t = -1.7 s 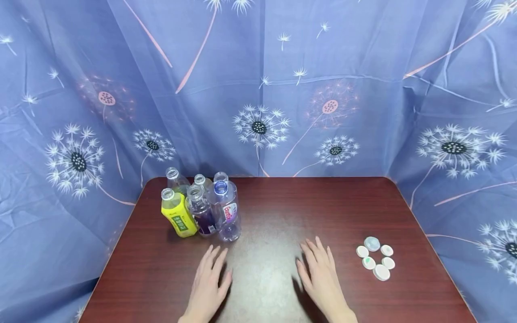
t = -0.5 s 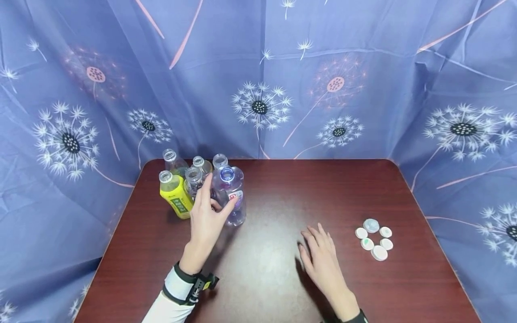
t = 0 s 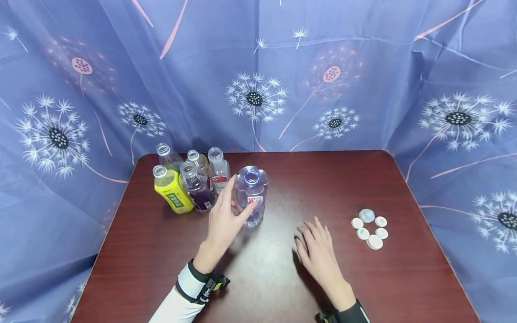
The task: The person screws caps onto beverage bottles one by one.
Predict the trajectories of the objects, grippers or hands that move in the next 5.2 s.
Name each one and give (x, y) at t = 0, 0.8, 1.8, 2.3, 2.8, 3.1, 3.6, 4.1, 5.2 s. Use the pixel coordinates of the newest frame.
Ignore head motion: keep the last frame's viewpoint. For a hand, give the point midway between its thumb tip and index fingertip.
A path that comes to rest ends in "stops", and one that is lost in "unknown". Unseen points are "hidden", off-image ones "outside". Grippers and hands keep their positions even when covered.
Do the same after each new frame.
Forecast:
tall clear Ganten water bottle: (252, 196) (257, 196) (267, 204) (268, 202) (268, 202) (270, 201) stops
small white bottle cap: (357, 223) (357, 223) hidden hidden (346, 211) (325, 183) (282, 175) (278, 179) (278, 180)
left hand: (248, 189) (258, 201) (270, 213) (270, 211) (270, 210) (272, 206) stops
right hand: (300, 235) (333, 227) (360, 225) (359, 222) (350, 210) (327, 183) (284, 175) (279, 179) (277, 180)

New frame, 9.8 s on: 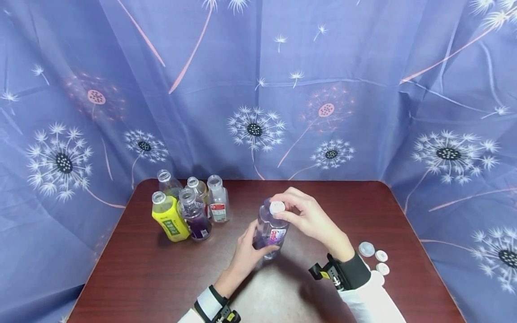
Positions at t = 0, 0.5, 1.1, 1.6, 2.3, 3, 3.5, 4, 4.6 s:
tall clear Ganten water bottle: (273, 230) (274, 230) (273, 230) (273, 231) (273, 230) (274, 229) (282, 225) (315, 209) (341, 194)
small white bottle cap: (277, 208) (278, 209) (278, 209) (278, 209) (278, 210) (278, 208) (287, 205) (324, 186) (353, 170)
left hand: (274, 234) (275, 234) (275, 234) (276, 235) (275, 234) (271, 236) (269, 238) (270, 244) (270, 244)
right hand: (275, 209) (275, 209) (277, 210) (276, 209) (288, 206) (277, 231) (283, 228) (316, 211) (343, 197)

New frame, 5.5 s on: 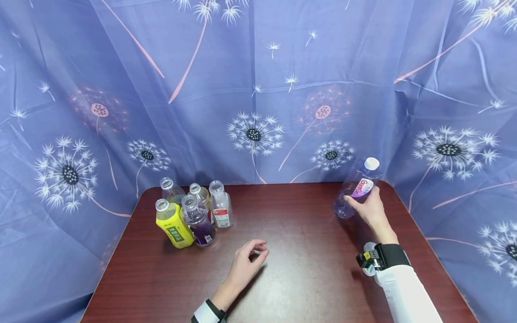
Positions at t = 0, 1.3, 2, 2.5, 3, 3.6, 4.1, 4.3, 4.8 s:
clear bottle with dark purple label: (198, 222) (198, 222) (198, 222) (198, 222) (198, 218) (204, 223) (233, 229) (244, 231) (261, 238)
left hand: (270, 248) (270, 250) (268, 250) (247, 237) (195, 208) (202, 213) (233, 220) (246, 223) (264, 232)
right hand: (361, 192) (376, 188) (310, 231) (299, 243) (300, 244) (305, 243) (305, 243) stops

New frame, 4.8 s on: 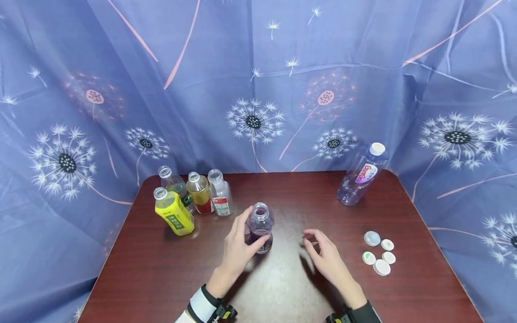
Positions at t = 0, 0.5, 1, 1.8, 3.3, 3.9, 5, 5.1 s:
clear bottle with dark purple label: (260, 228) (271, 233) stops
translucent wide bottle cap: (372, 238) (372, 238) (366, 234) (356, 228) (274, 210) stops
left hand: (263, 222) (272, 230) stops
right hand: (307, 237) (311, 238) (352, 225) (359, 224) (275, 211) stops

